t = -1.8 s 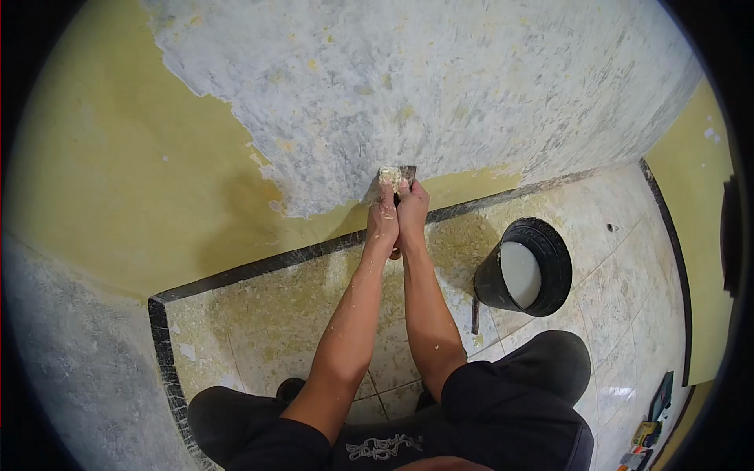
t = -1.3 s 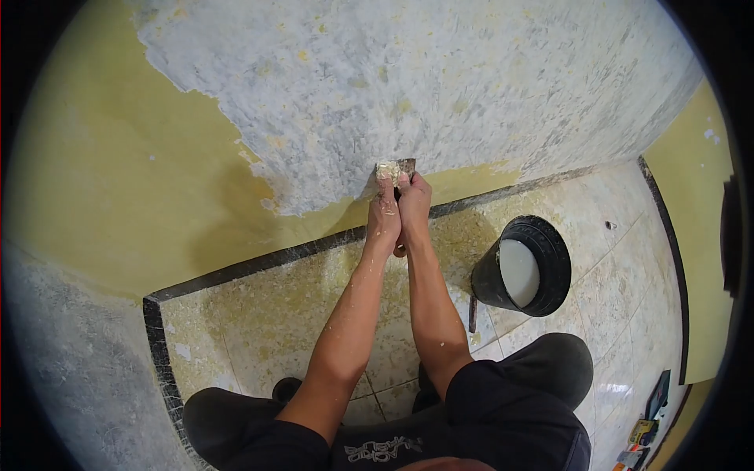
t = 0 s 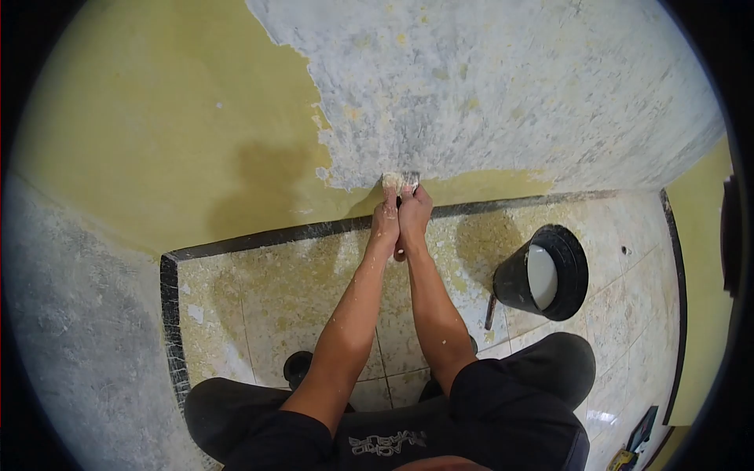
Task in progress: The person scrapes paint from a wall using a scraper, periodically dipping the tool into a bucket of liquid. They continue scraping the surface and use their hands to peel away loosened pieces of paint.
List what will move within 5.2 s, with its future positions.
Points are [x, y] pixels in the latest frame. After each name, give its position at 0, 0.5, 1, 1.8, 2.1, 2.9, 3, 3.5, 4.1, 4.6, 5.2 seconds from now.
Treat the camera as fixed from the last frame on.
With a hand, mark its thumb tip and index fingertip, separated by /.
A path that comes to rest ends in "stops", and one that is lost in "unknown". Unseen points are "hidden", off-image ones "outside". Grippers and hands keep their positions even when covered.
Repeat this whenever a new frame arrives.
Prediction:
metal paint scraper with wooden handle: [401, 186] [405, 172] [396, 183] [370, 190] [369, 187] [366, 188] [364, 178] [370, 187] [368, 175] [373, 186] [411, 177]
left hand: [387, 184]/[403, 208] [391, 172]/[410, 194] [383, 182]/[402, 203] [357, 190]/[373, 214] [355, 186]/[374, 215] [352, 186]/[370, 213] [348, 179]/[369, 203] [357, 185]/[372, 212] [351, 173]/[373, 196] [360, 184]/[376, 212] [397, 193]/[428, 181]
right hand: [407, 184]/[400, 186] [410, 173]/[403, 174] [401, 181]/[394, 180] [374, 188]/[370, 190] [373, 186]/[366, 189] [370, 188]/[365, 188] [367, 178]/[363, 179] [372, 187]/[366, 184] [369, 172]/[364, 171] [377, 186]/[372, 187] [415, 183]/[425, 183]

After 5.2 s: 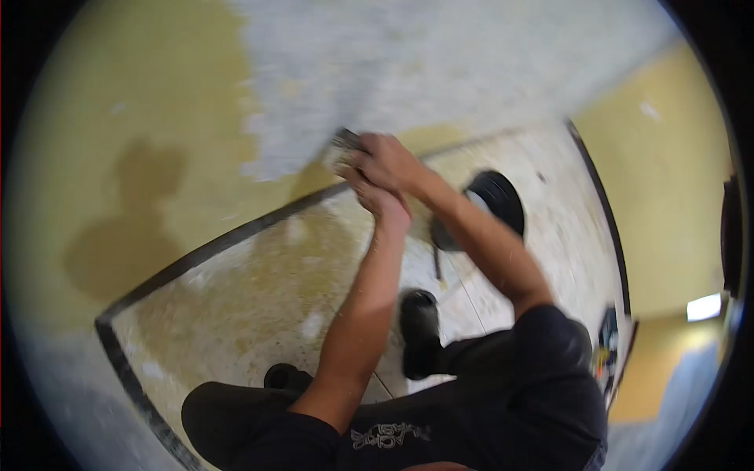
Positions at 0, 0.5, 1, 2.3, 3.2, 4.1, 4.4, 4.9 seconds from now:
metal paint scraper with wooden handle: [348, 150] [506, 192] [495, 223] [530, 212] [327, 168] [273, 183] stops
left hand: [337, 170]/[363, 150] [480, 186]/[476, 181] [478, 217]/[478, 206] [508, 207]/[503, 205] [293, 176]/[302, 173] [257, 189]/[271, 191] stops
right hand: [356, 156]/[363, 153] [511, 202]/[503, 196] [491, 235]/[488, 230] [536, 225]/[542, 210] [340, 171]/[347, 166] [273, 179]/[268, 187] stops

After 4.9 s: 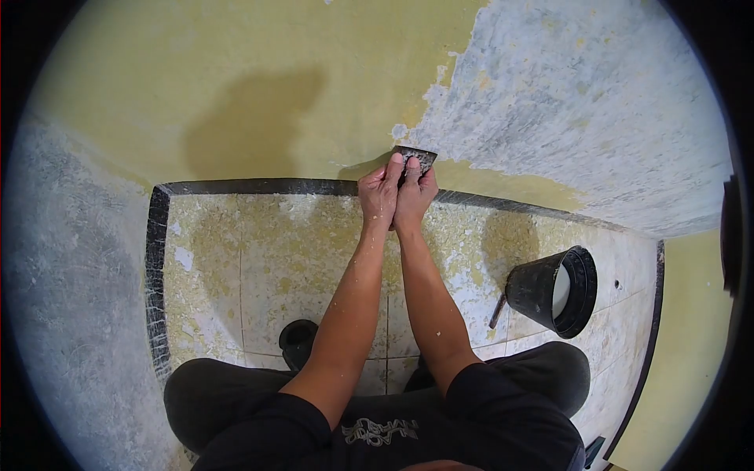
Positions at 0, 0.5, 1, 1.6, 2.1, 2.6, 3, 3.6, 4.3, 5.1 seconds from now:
metal paint scraper with wooden handle: [412, 161] [410, 164] [412, 157] [413, 161] [417, 157] [423, 149] [421, 161] [422, 158] [424, 151] [429, 161]
left hand: [397, 156]/[404, 169] [395, 160]/[404, 172] [397, 151]/[405, 164] [397, 154]/[403, 170] [399, 152]/[407, 169] [406, 146]/[411, 160] [405, 152]/[412, 163] [405, 148]/[412, 158] [407, 143]/[410, 159] [414, 149]/[421, 165]
right hand: [411, 159]/[407, 159] [412, 163]/[405, 164] [411, 156]/[406, 159] [412, 160]/[408, 164] [415, 158]/[407, 160] [421, 147]/[413, 151] [417, 158]/[411, 161] [422, 155]/[414, 158] [422, 148]/[415, 152] [428, 159]/[422, 160]

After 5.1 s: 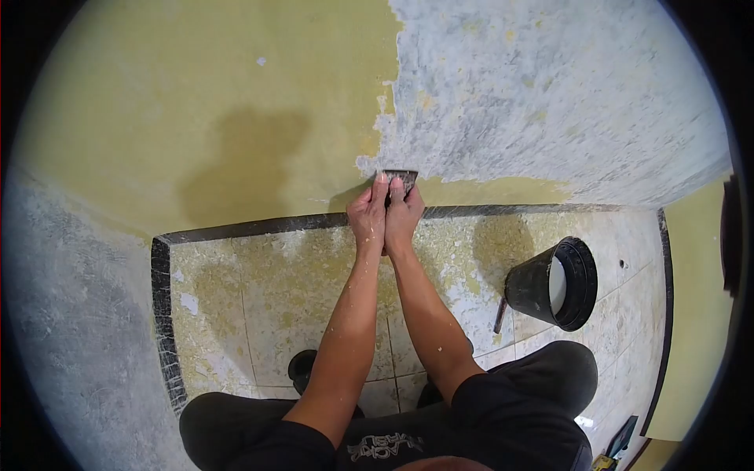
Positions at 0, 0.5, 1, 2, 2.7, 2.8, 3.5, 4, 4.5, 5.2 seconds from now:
metal paint scraper with wooden handle: [398, 184] [402, 182] [401, 185] [415, 171] [416, 171] [414, 185] [403, 148] [394, 167] [397, 175] [396, 167]
left hand: [380, 176]/[391, 189] [385, 178]/[392, 187] [383, 184]/[391, 197] [397, 166]/[406, 177] [394, 169]/[402, 181] [398, 179]/[401, 192] [378, 143]/[390, 156] [374, 161]/[384, 173] [377, 167]/[385, 180] [377, 160]/[386, 172]
right hand: [397, 182]/[393, 183] [401, 180]/[398, 185] [398, 186]/[394, 188] [412, 168]/[407, 173] [412, 168]/[407, 171] [412, 181]/[407, 183] [399, 146]/[393, 157] [390, 165]/[384, 171] [393, 170]/[389, 181] [393, 165]/[386, 172]

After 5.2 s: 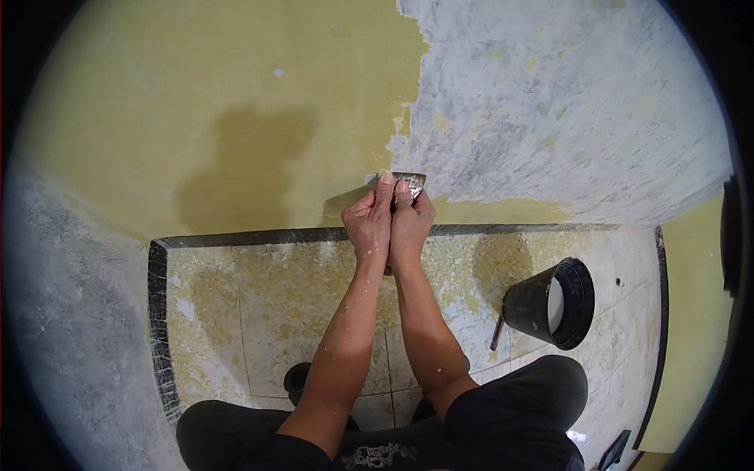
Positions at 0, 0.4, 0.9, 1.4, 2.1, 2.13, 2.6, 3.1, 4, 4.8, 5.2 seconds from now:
metal paint scraper with wooden handle: [405, 187] [407, 181] [398, 197] [393, 201] [403, 216] [403, 216] [405, 213] [405, 213] [405, 210] [404, 213] [389, 211]
left hand: [387, 180]/[395, 191] [384, 173]/[392, 191] [380, 190]/[390, 209] [374, 198]/[385, 213] [391, 218]/[400, 228] [391, 217]/[400, 228] [392, 217]/[405, 228] [394, 212]/[404, 224] [392, 207]/[399, 218] [387, 212]/[402, 225] [374, 212]/[396, 226]
right hand: [402, 184]/[394, 191] [404, 175]/[397, 181] [396, 194]/[391, 196] [394, 201]/[388, 208] [405, 215]/[398, 217] [405, 214]/[398, 217] [406, 213]/[401, 216] [404, 210]/[399, 214] [403, 206]/[397, 211] [402, 211]/[397, 215] [390, 209]/[386, 214]

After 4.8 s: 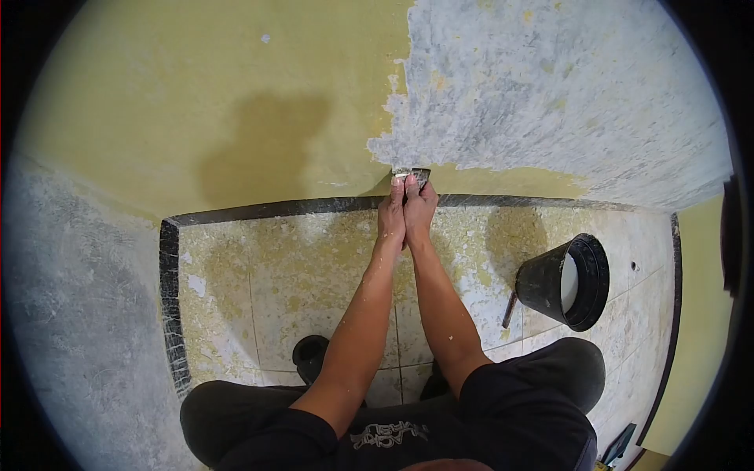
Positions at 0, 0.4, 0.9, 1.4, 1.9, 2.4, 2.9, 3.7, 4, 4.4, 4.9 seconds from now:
metal paint scraper with wooden handle: [411, 180] [396, 178] [405, 181] [403, 179] [389, 173] [398, 178] [398, 177] [392, 179] [391, 179] [392, 176] [389, 157]
left hand: [393, 179]/[411, 194] [380, 179]/[404, 194] [387, 184]/[411, 197] [386, 181]/[409, 194] [372, 172]/[397, 187] [383, 178]/[406, 196] [381, 174]/[402, 193] [376, 177]/[402, 199] [376, 176]/[395, 200] [375, 172]/[396, 192] [367, 153]/[393, 168]
right hand: [409, 178]/[404, 183] [396, 176]/[393, 182] [404, 179]/[404, 184] [403, 177]/[399, 182] [388, 170]/[383, 176] [399, 177]/[395, 182] [397, 173]/[392, 181] [394, 176]/[389, 185] [391, 179]/[385, 183] [393, 173]/[386, 181] [386, 154]/[383, 163]

